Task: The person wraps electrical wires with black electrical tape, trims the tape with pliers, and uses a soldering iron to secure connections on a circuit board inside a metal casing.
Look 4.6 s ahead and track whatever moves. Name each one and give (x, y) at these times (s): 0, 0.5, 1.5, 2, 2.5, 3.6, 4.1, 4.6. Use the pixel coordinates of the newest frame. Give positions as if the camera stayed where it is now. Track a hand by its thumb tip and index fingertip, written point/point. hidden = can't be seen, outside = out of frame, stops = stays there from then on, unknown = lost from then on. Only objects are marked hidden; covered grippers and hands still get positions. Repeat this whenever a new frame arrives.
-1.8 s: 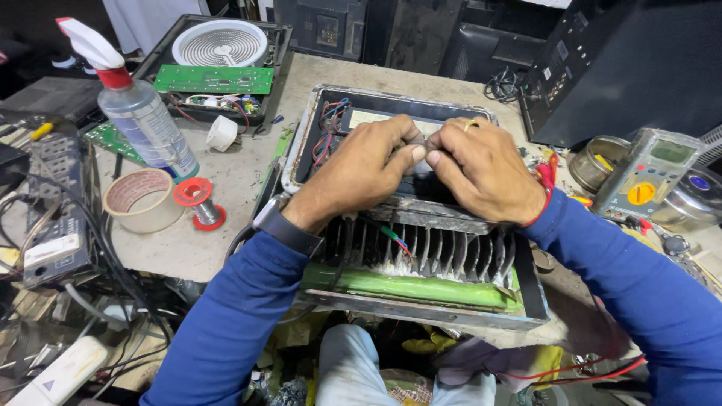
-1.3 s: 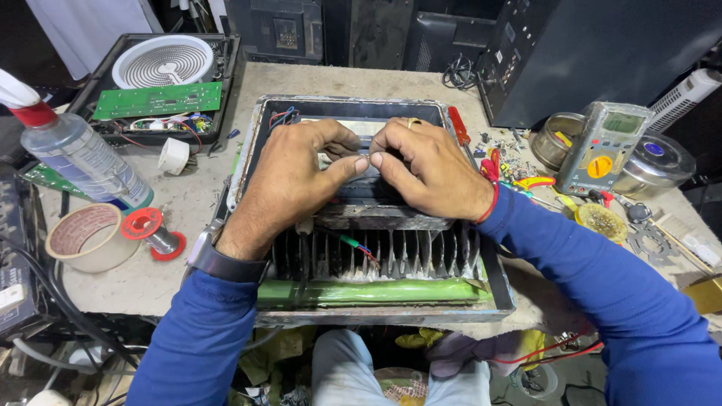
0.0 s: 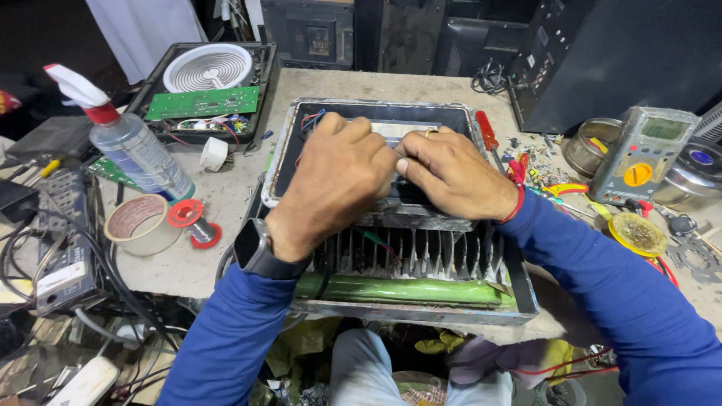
thin red wire: (397, 155) (393, 157) (395, 151) (399, 159) (400, 155) (412, 157) (391, 171) (391, 171)
left hand: (386, 166)/(377, 169) (384, 167)/(377, 173) (387, 157)/(380, 166) (394, 170)/(388, 159) (394, 173)/(387, 163) (393, 182)/(390, 174) (417, 211)/(408, 200) (119, 266)/(62, 270)
right hand: (399, 167)/(407, 160) (401, 166)/(405, 158) (405, 163)/(408, 158) (406, 166)/(408, 164) (411, 162)/(411, 151) (408, 164)/(407, 171) (617, 220)/(630, 190) (557, 238)/(573, 225)

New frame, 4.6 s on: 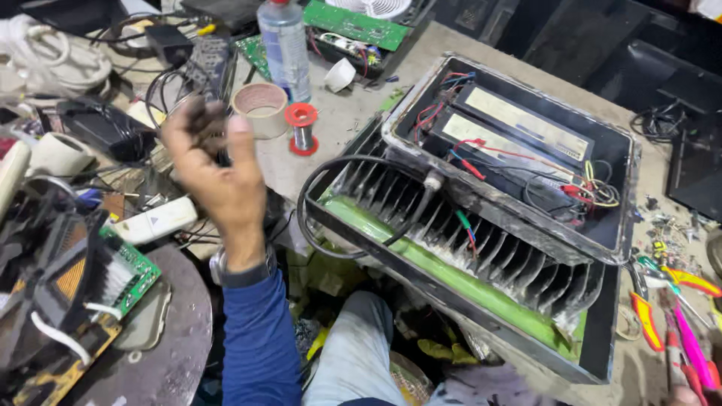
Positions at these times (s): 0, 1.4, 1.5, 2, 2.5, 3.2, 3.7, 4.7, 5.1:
red solder wire spool: (301, 129) (373, 241) (381, 253) (614, 322) (618, 338) (565, 292) (479, 167) (521, 141) (507, 153)
yellow flux tin: hidden outside outside outside (699, 367) outside outside stops
right hand: (652, 327)/(683, 324) (717, 390)/outside (716, 380)/outside (682, 366)/outside (630, 357)/outside outside outside unknown

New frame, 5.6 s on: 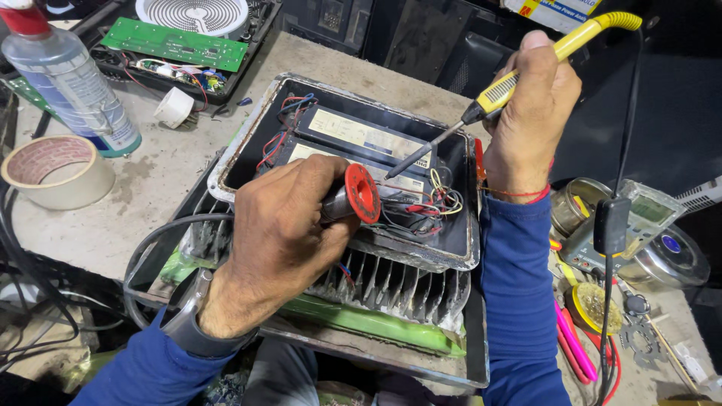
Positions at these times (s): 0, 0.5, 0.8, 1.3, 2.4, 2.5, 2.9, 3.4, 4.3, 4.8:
red solder wire spool: (352, 195) (353, 198) (352, 198) (357, 200) (347, 194) (351, 196) (355, 194) (353, 196) (353, 194) (281, 161)
left hand: (342, 220)/(344, 173) (345, 219)/(349, 175) (345, 217)/(350, 175) (349, 217)/(353, 176) (342, 210)/(348, 173) (344, 211)/(350, 174) (349, 213)/(352, 172) (351, 211)/(355, 176) (350, 207)/(358, 175) (324, 162)/(283, 147)
right hand: (544, 38)/(510, 82) (533, 40)/(504, 82) (531, 40)/(503, 81) (531, 40)/(501, 86) (538, 40)/(506, 86) (536, 40)/(506, 83) (536, 40)/(504, 83) (525, 41)/(497, 83) (524, 41)/(497, 79) (540, 37)/(504, 89)

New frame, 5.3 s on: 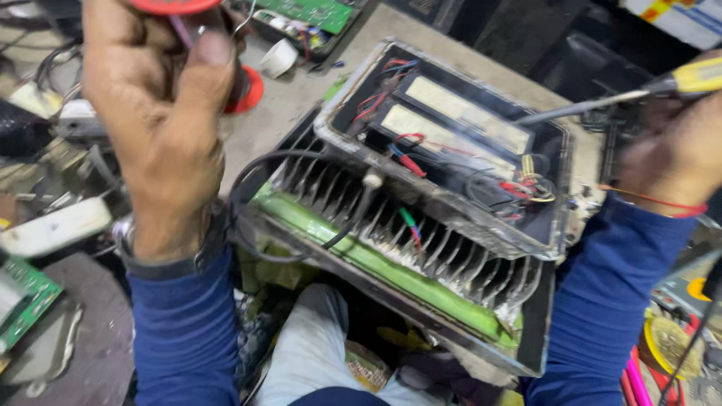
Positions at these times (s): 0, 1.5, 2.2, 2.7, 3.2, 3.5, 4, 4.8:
red solder wire spool: (203, 39) hidden hidden (211, 122) stops
yellow soldering iron: (690, 79) outside outside stops
black electrical tape roll: hidden (552, 316) (552, 316) (552, 316) (582, 323) (577, 319) (592, 323) (534, 182)
thin red wire: (460, 152) (460, 152) (460, 152) (460, 152) (460, 152) (460, 152) (473, 148) (473, 136)
right hand: outside/(681, 83) outside outside (544, 324)/(566, 317) (573, 332)/(585, 336) (572, 327)/(584, 334) (584, 337)/(596, 342) (491, 218)/(538, 168)

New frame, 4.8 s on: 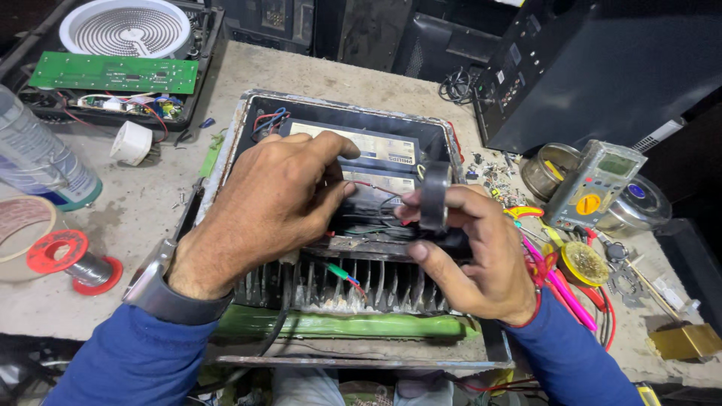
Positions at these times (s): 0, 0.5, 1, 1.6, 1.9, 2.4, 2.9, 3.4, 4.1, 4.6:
black electrical tape roll: (434, 196) (457, 161) (400, 149) (384, 160) (375, 168) (370, 173) (367, 176) (367, 179) (366, 174) (368, 169)
thin red wire: (367, 185) (368, 183) (368, 190) (358, 192) (366, 197) (384, 200) (391, 201) stops
left hand: (353, 187)/(346, 153) (351, 193)/(345, 169) (352, 206)/(351, 155) (349, 208)/(354, 162) (357, 221)/(365, 177) (357, 222)/(345, 220) (358, 224)/(361, 211) (355, 217)/(376, 202) (361, 204)/(372, 194) (351, 209)/(375, 193)
right hand: (413, 244)/(433, 189) (444, 210)/(452, 169) (405, 167)/(413, 148) (396, 170)/(386, 146) (382, 173)/(367, 151) (378, 167)/(358, 148) (381, 164)/(360, 151) (383, 166)/(362, 154) (383, 158)/(368, 145) (384, 153)/(370, 141)

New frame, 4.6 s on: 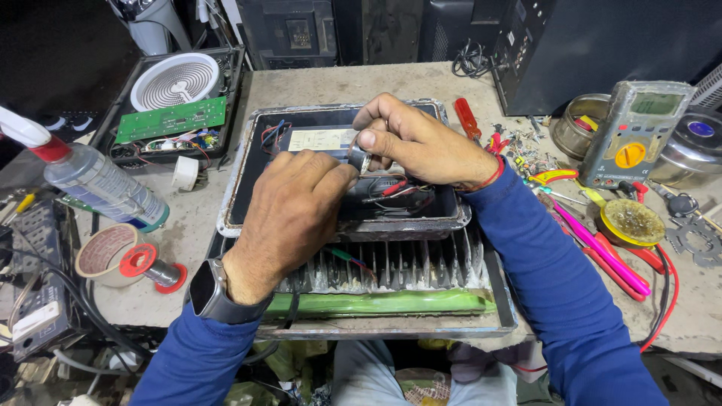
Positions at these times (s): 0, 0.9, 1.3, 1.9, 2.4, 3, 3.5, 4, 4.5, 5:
black electrical tape roll: (360, 157) (359, 148) (360, 147) (347, 159) (343, 182) (352, 159) (344, 151) (357, 139) (345, 178) (353, 146)
thin red wire: (372, 177) hidden hidden (342, 147) (362, 162) (340, 160) (365, 163) (340, 164) (362, 166) (377, 168)
left hand: (336, 194)/(352, 175) (341, 186)/(348, 176) (351, 179)/(342, 177) (337, 155)/(337, 154) (326, 162)/(322, 155) (328, 170)/(325, 159) (331, 177)/(329, 174) (342, 177)/(321, 173) (327, 168)/(319, 165) (342, 174)/(327, 172)
right hand: (364, 138)/(356, 130) (366, 155)/(352, 132) (365, 155)/(354, 123) (366, 176)/(348, 132) (354, 201)/(349, 157) (356, 183)/(369, 149) (353, 181)/(366, 118) (361, 169)/(349, 116) (347, 202)/(343, 148) (367, 188)/(343, 125)

